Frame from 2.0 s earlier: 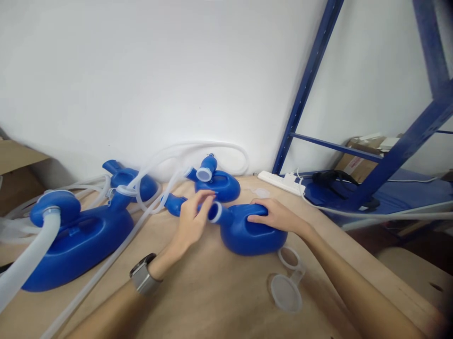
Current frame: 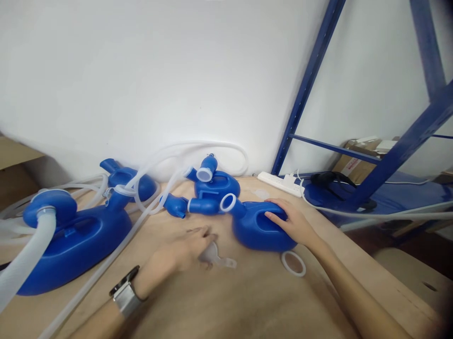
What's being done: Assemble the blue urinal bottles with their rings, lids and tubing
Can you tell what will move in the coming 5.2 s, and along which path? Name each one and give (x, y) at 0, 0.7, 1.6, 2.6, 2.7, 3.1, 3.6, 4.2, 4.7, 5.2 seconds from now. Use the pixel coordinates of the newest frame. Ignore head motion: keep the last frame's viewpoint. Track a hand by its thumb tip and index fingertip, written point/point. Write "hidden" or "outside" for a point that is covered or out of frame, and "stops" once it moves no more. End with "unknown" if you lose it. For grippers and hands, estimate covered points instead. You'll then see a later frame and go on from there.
translucent lid with strap: (210, 252) (188, 207) (195, 204) (185, 196) (184, 191) (187, 189) (196, 188) (203, 195) (209, 198) (211, 203)
blue receiver cup with handle: (205, 206) (205, 206) (208, 207) (216, 204) (213, 199) (211, 195) (227, 191) (231, 196) (236, 194) (240, 197)
left hand: (209, 268)/(218, 241) (190, 208)/(194, 203) (202, 216)/(199, 203) (209, 211)/(201, 181) (208, 197)/(200, 176) (187, 168)/(199, 172) (197, 176)/(200, 170) (208, 210)/(210, 180) (209, 212)/(218, 190) (214, 218)/(221, 190)
right hand: (265, 211)/(263, 202) (267, 211)/(265, 201) (266, 211)/(265, 201) (225, 218)/(225, 178) (213, 209)/(217, 172) (207, 203)/(224, 171) (220, 206)/(224, 173) (224, 210)/(223, 181) (233, 195)/(228, 181) (232, 204)/(229, 182)

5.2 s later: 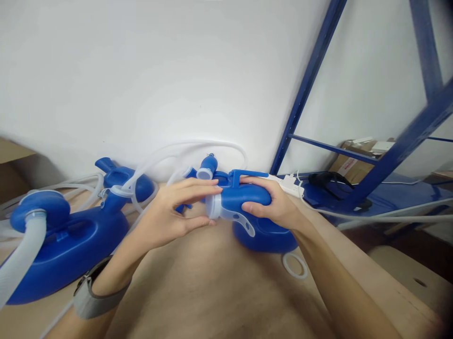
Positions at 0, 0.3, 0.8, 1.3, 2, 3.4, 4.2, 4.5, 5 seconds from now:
translucent lid with strap: (214, 204) (214, 205) (215, 202) (214, 203) (215, 205) (213, 201) (208, 191) (208, 184) (208, 186)
blue receiver cup with handle: (243, 198) (243, 198) (246, 196) (247, 199) (248, 201) (243, 203) (220, 205) stops
left hand: (216, 220)/(224, 191) (218, 223)/(224, 189) (220, 223)/(222, 182) (216, 226)/(216, 182) (217, 229)/(218, 183) (221, 218)/(217, 187) (214, 187)/(221, 183) (207, 180)/(215, 183) (205, 183)/(212, 180)
right hand: (236, 206)/(231, 182) (236, 207)/(232, 184) (237, 208)/(235, 184) (238, 214)/(238, 183) (240, 213)/(238, 184) (236, 212)/(236, 186) (211, 219)/(214, 185) (211, 216)/(225, 177) (211, 214)/(218, 179)

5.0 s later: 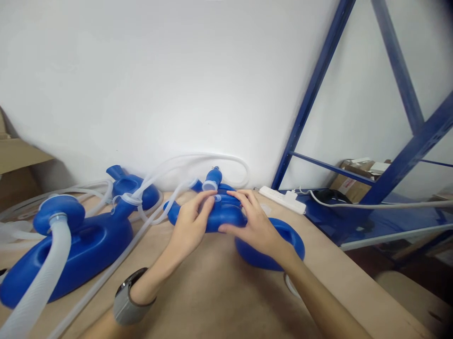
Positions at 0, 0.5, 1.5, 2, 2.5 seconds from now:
translucent lid with strap: (216, 199) (224, 211) (228, 217) (235, 213) (233, 213)
blue receiver cup with handle: (224, 216) (229, 230) (232, 230) (238, 230) (236, 242)
left hand: (213, 196)/(219, 193) (226, 211)/(234, 195) (229, 218)/(232, 221) (232, 219)/(235, 223) (239, 253)/(240, 223)
right hand: (218, 226)/(225, 193) (234, 213)/(225, 197) (241, 219)/(226, 209) (243, 223)/(242, 213) (241, 214)/(234, 215)

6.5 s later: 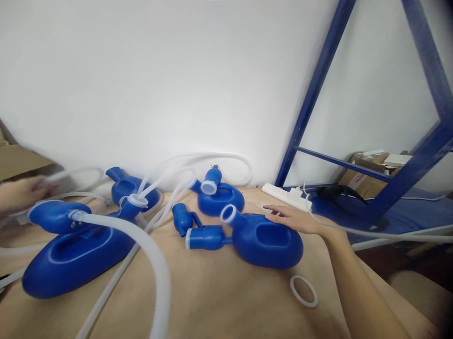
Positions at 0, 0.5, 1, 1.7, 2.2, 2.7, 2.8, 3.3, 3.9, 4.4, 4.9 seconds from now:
white corrugated tube with cap: hidden (74, 54) (260, 171) (259, 197) (234, 179) (181, 202) (179, 210) (203, 135) (203, 152) (206, 141) (205, 138)
right hand: (264, 214)/(261, 206) (263, 215)/(260, 206) (278, 193)/(307, 155) (352, 171)/(379, 153) (303, 170)/(320, 164) (238, 202)/(240, 199) (236, 201)/(236, 195) (240, 221)/(232, 206) (255, 237)/(252, 232) (252, 233)/(249, 230) (252, 233)/(246, 228)

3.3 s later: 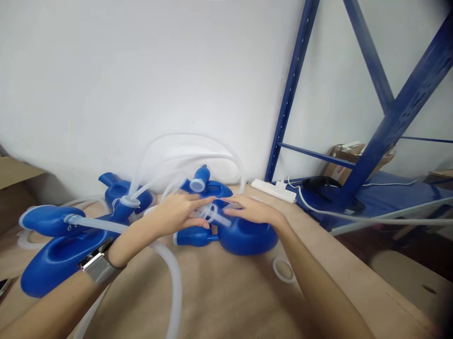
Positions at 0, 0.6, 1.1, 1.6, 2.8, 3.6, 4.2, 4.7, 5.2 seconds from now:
white corrugated tube with cap: (188, 137) (189, 152) (193, 141) (193, 138) (198, 141) (197, 140) (200, 140) (198, 138) (196, 136)
left hand: (208, 222)/(213, 196) (190, 203)/(193, 188) (210, 220)/(210, 207) (211, 214)/(213, 202) (205, 234)/(217, 210) (205, 236)/(217, 207) (208, 229)/(215, 206) (215, 231)/(213, 207) (216, 229)/(210, 205)
right hand: (225, 212)/(219, 200) (240, 225)/(238, 222) (238, 223)/(236, 221) (237, 222)/(234, 219) (239, 229)/(246, 227) (239, 229)/(248, 226) (239, 229)/(243, 227) (239, 228)/(244, 228) (241, 228)/(249, 228)

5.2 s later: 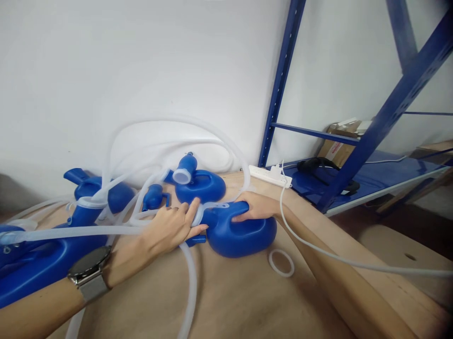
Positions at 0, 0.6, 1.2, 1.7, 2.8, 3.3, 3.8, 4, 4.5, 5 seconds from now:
blue urinal bottle: (241, 231) (241, 230) (240, 235) (241, 237) (243, 227) (263, 217) (264, 217) (264, 217) (264, 217) (260, 215)
white corrugated tube with cap: (173, 118) (163, 131) (161, 121) (159, 122) (166, 142) (166, 142) (166, 142) (166, 144) (171, 129) (184, 125)
left hand: (204, 225)/(196, 199) (208, 213)/(193, 202) (206, 204)/(208, 211) (206, 207)/(211, 212) (186, 244)/(183, 193) unknown
right hand: (231, 222)/(241, 220) (230, 223)/(230, 220) (216, 205)/(226, 213) (212, 214)/(229, 212) (218, 202)/(235, 203) (240, 195)/(240, 180) (244, 193)/(247, 173) (244, 194)/(244, 179) (246, 195)/(246, 172) (246, 182)/(249, 161)

